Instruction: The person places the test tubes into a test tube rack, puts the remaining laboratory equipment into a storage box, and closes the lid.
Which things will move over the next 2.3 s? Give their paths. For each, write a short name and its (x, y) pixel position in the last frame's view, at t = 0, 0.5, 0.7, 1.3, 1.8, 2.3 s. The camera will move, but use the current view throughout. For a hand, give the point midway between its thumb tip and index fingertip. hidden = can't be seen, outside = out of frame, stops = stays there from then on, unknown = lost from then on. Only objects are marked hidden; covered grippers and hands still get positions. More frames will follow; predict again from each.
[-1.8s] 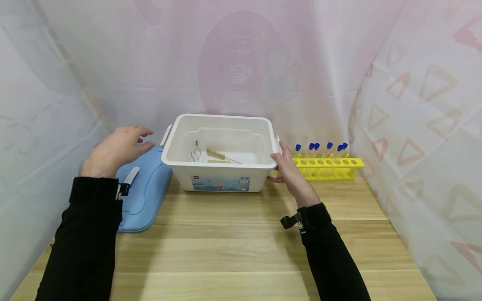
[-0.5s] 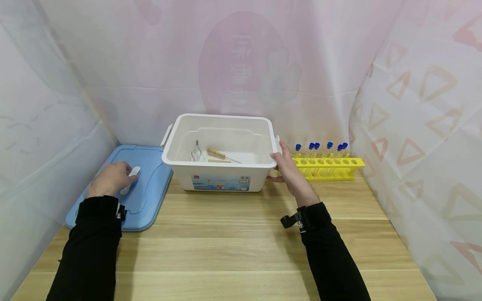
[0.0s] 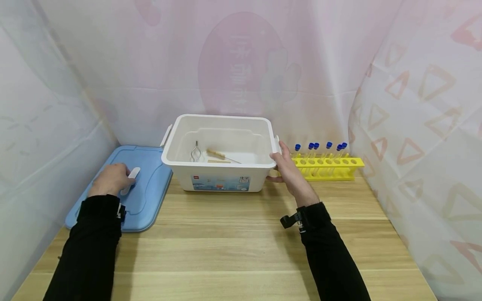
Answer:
blue storage box lid with white handle: (125, 186) (124, 185) (123, 180) (123, 162) (120, 146) (124, 126)
left hand: (123, 180) (123, 178) (121, 173) (114, 157) (106, 143) (111, 124)

